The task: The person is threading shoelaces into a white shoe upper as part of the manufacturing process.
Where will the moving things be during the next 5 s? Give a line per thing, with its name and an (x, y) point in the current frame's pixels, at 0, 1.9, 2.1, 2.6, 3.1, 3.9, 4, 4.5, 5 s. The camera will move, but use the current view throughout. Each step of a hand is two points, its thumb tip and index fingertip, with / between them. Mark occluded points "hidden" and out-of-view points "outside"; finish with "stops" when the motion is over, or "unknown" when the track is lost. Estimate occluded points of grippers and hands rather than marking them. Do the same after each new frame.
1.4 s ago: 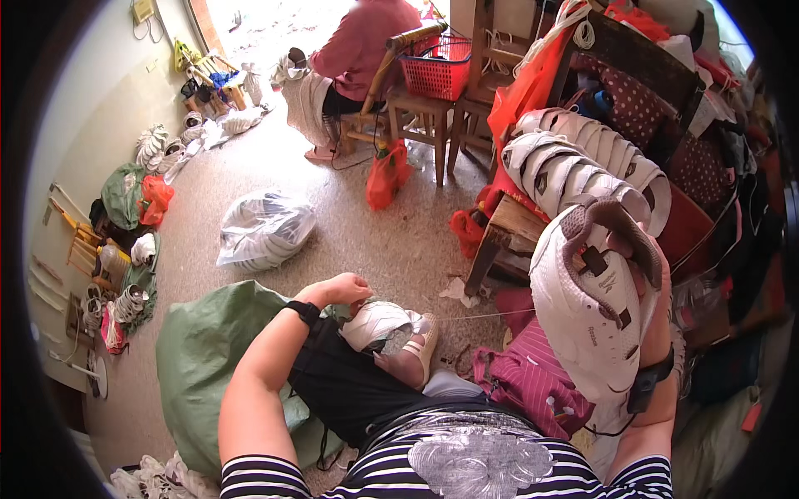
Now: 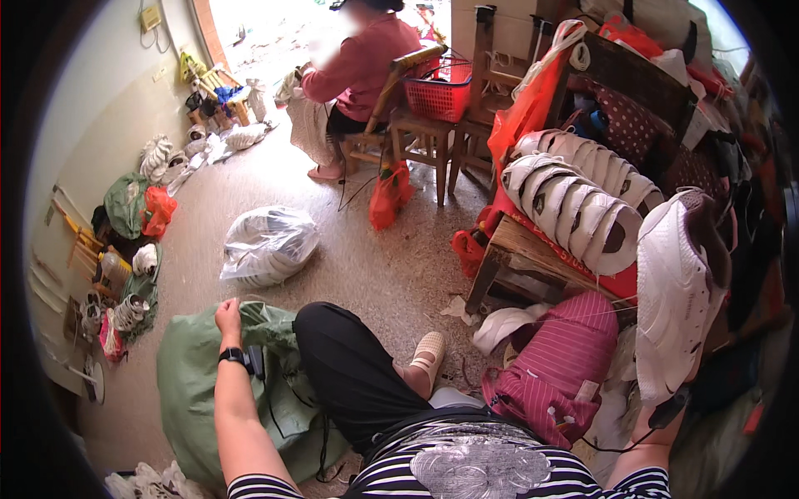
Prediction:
white shoe upper with brown lining: (677, 289) (567, 349) (561, 350) (553, 338) stops
left hand: (234, 298)/(236, 299) (570, 328)/(570, 281) (567, 326)/(563, 290) (551, 317)/(550, 284) stops
right hand: (666, 330)/(651, 324) (601, 294)/(607, 297) (586, 295)/(587, 301) (598, 342)/(595, 344) (557, 433)/(554, 435) (551, 410)/(545, 413) (545, 414)/(544, 418) (584, 421)/(584, 423) (593, 408)/(588, 410)

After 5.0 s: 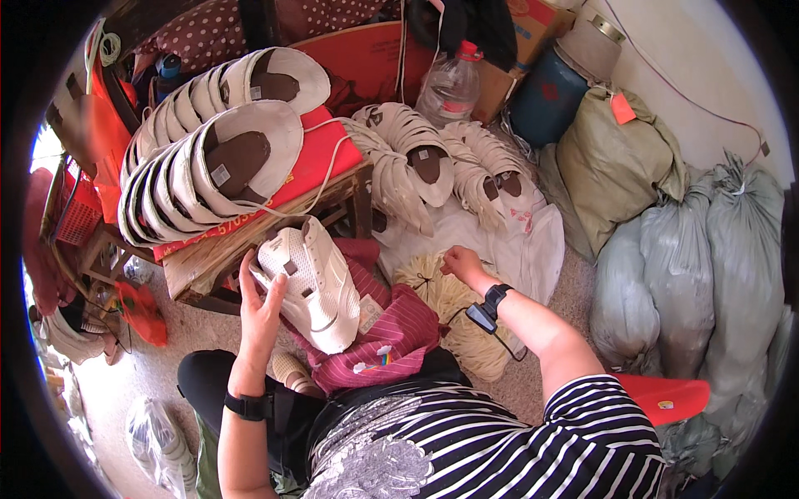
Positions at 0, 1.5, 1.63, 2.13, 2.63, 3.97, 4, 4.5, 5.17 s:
cream flat shoelace: (441, 263) (417, 228) (400, 223) (325, 278) (323, 289) (312, 294) (311, 295) (293, 296) (331, 278)
left hand: (280, 276)/(254, 251) (280, 275)/(253, 249) (282, 279)/(252, 254) (306, 310)/(278, 283) (321, 315)/(309, 292) (321, 312)/(307, 298) (319, 311)/(306, 298) (128, 366)/(126, 363) (159, 347)/(158, 334)
right hand: (444, 256)/(443, 260) (419, 232)/(412, 228) (410, 221)/(403, 219) (333, 276)/(326, 277) (335, 288)/(337, 280) (316, 293)/(320, 286) (317, 296)/(319, 289) (388, 276)/(389, 277) (507, 217)/(501, 210)

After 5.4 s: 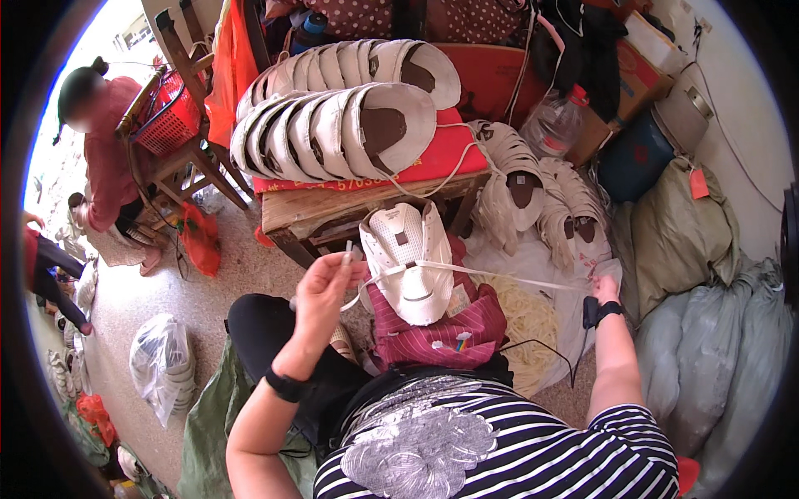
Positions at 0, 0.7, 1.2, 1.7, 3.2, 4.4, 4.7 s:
cream flat shoelace: (418, 264) (415, 264) (409, 266) (411, 262) (435, 271) (436, 266) (425, 266)
left hand: (346, 265)/(351, 253) (394, 269)/(394, 284) (387, 284)/(390, 260) (396, 267)/(387, 265) (416, 268)/(413, 260) (418, 253)/(415, 244) (417, 248)/(422, 250)
right hand: (596, 275)/(593, 274) (439, 259)/(439, 263) (436, 271)/(434, 263) (445, 263)/(431, 245) (467, 287)/(465, 281) (481, 238)/(479, 222) (440, 267)/(441, 260)

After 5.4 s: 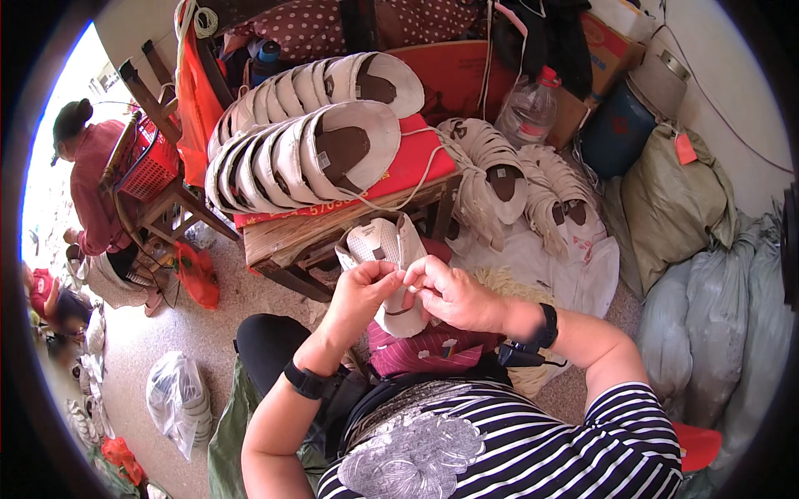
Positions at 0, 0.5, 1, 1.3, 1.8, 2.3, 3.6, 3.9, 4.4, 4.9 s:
white shoe upper with brown lining: (392, 273) (391, 273) (392, 275) (393, 274) (393, 275) (394, 274) (386, 276) (388, 275) (376, 277) (382, 262)
cream flat shoelace: (402, 277) (395, 270) (402, 277) (403, 279) (394, 277) (388, 278) (364, 286) (370, 285) (357, 269) (398, 168)
left hand: (400, 270)/(405, 276) (390, 265)/(398, 268) (388, 260)/(401, 261) (391, 266)/(404, 268) (388, 278)/(394, 276) (367, 278)/(376, 251) (343, 274)/(338, 255) (354, 276)/(351, 262) (347, 264)/(350, 253) (414, 308)/(440, 301)
right hand: (418, 293)/(410, 282) (401, 288)/(391, 264) (417, 275)/(427, 279) (414, 283)/(421, 283) (409, 275)/(400, 259) (410, 277)/(418, 265) (377, 266)/(370, 266) (377, 265)/(372, 266) (360, 250)/(342, 238) unknown

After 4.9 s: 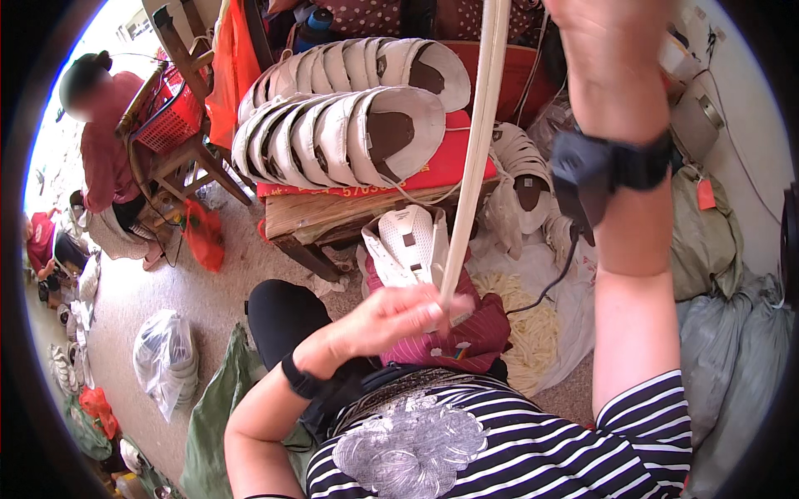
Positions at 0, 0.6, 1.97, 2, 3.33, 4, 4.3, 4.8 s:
cream flat shoelace: (472, 181) (386, 216) (392, 265) (393, 266) (410, 270) (409, 272) (411, 269) (404, 266)
left hand: (439, 310)/(461, 304) (355, 198)/(382, 220) (189, 259)/(193, 251) (182, 265)/(184, 257) (381, 275)/(392, 286) (388, 275)/(382, 279) (385, 278)/(377, 273) (389, 263)/(378, 266)

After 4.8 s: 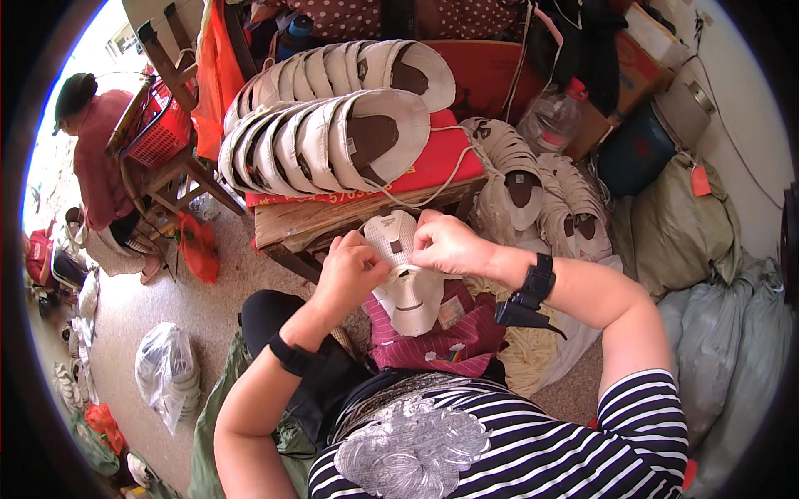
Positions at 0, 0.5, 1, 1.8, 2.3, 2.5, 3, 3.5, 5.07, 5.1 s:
cream flat shoelace: (402, 268) (379, 273) (443, 189) (409, 258) (389, 258) (380, 254) (385, 254) (386, 261) (375, 266) (376, 267)
left hand: (386, 266)/(375, 268) (367, 220)/(358, 225) (434, 279)/(439, 322) (354, 211)/(363, 287) (304, 187)/(349, 260) (290, 177)/(347, 216) (357, 192)/(403, 228) (369, 217)/(402, 247) (395, 289)/(390, 282) (396, 290)/(391, 282)
right hand: (411, 266)/(419, 262) (393, 256)/(393, 265) outside (429, 260)/(435, 249) (416, 297)/(418, 284) (409, 283)/(409, 266) (397, 281)/(402, 274) (409, 308)/(413, 294) (435, 284)/(439, 274) (436, 284)/(439, 274)

